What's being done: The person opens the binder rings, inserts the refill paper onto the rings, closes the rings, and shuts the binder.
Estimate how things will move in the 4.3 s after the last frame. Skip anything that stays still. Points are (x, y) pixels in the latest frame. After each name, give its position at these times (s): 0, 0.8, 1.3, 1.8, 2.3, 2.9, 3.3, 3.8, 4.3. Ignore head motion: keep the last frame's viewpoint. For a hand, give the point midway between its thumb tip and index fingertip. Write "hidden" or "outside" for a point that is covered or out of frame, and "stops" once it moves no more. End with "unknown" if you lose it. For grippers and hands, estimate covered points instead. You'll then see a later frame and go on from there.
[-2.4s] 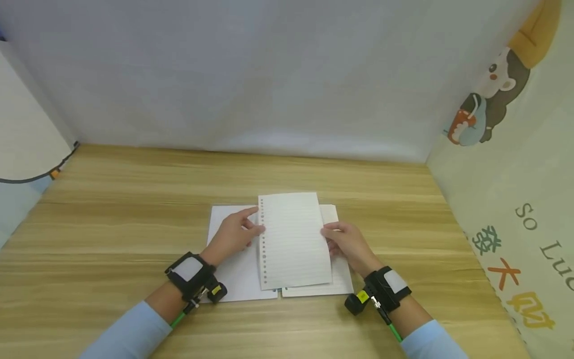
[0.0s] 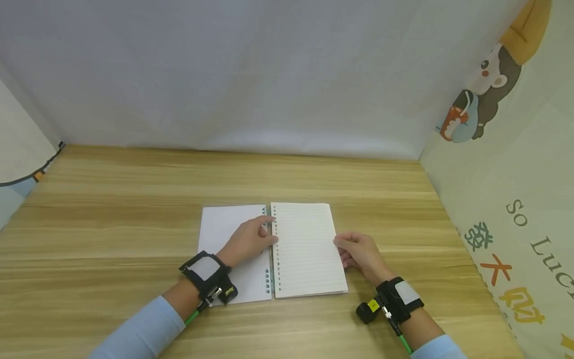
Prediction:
left hand: (272, 226) (277, 253) (276, 262) (269, 239) (258, 209) (259, 206) (262, 208) stops
right hand: (329, 237) (291, 260) (282, 267) (282, 230) (274, 214) (275, 204) stops

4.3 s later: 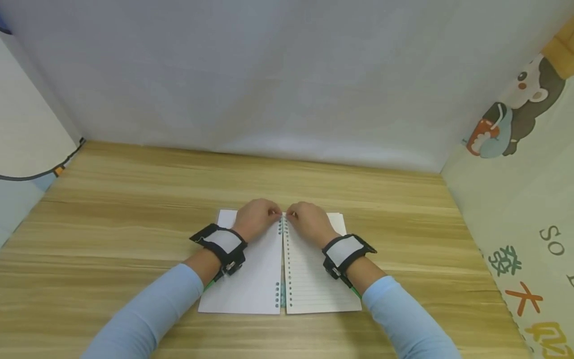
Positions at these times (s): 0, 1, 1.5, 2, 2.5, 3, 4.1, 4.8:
left hand: (278, 213) (279, 213) (277, 213) (277, 216) (279, 220) (276, 224) (277, 228) (273, 261)
right hand: (285, 213) (284, 213) (285, 215) (285, 217) (285, 220) (284, 224) (284, 228) (290, 251)

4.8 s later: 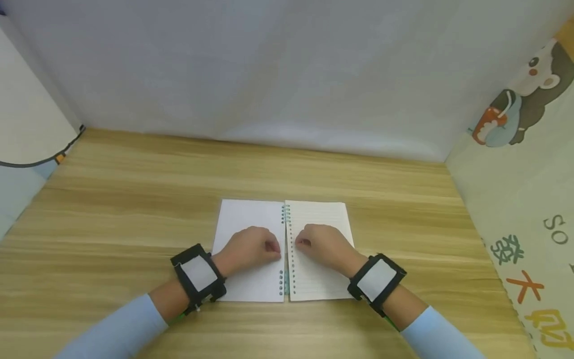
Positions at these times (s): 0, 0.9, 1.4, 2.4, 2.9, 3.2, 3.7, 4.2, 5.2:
left hand: (277, 250) (277, 266) (278, 265) (281, 264) (280, 270) (281, 272) (281, 276) (279, 279) (280, 287)
right hand: (293, 241) (290, 265) (289, 265) (288, 265) (289, 270) (289, 271) (288, 275) (289, 278) (290, 288)

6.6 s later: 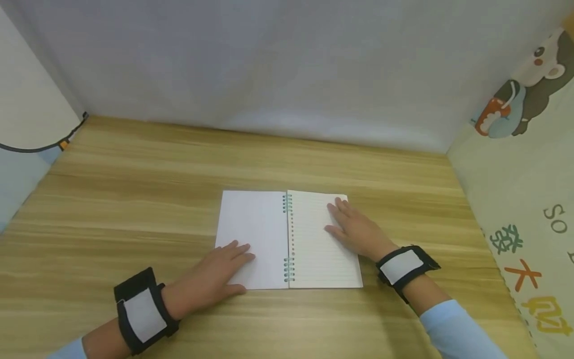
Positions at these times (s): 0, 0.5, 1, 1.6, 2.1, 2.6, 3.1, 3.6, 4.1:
left hand: (248, 268) (249, 271) (278, 269) (283, 269) (244, 268) (220, 220) (234, 214) (244, 211) (254, 210)

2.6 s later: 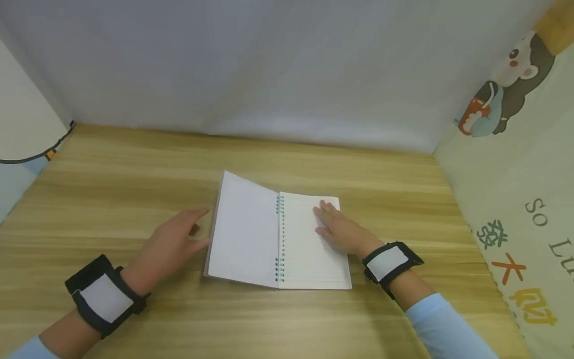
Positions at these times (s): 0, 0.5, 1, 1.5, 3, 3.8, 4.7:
purple ring binder notebook: (278, 238) (278, 239) (278, 239) (280, 240) (301, 240) (312, 238) (317, 241)
left hand: (212, 225) (225, 217) (235, 214) (245, 213) (290, 221) (292, 231) (295, 252)

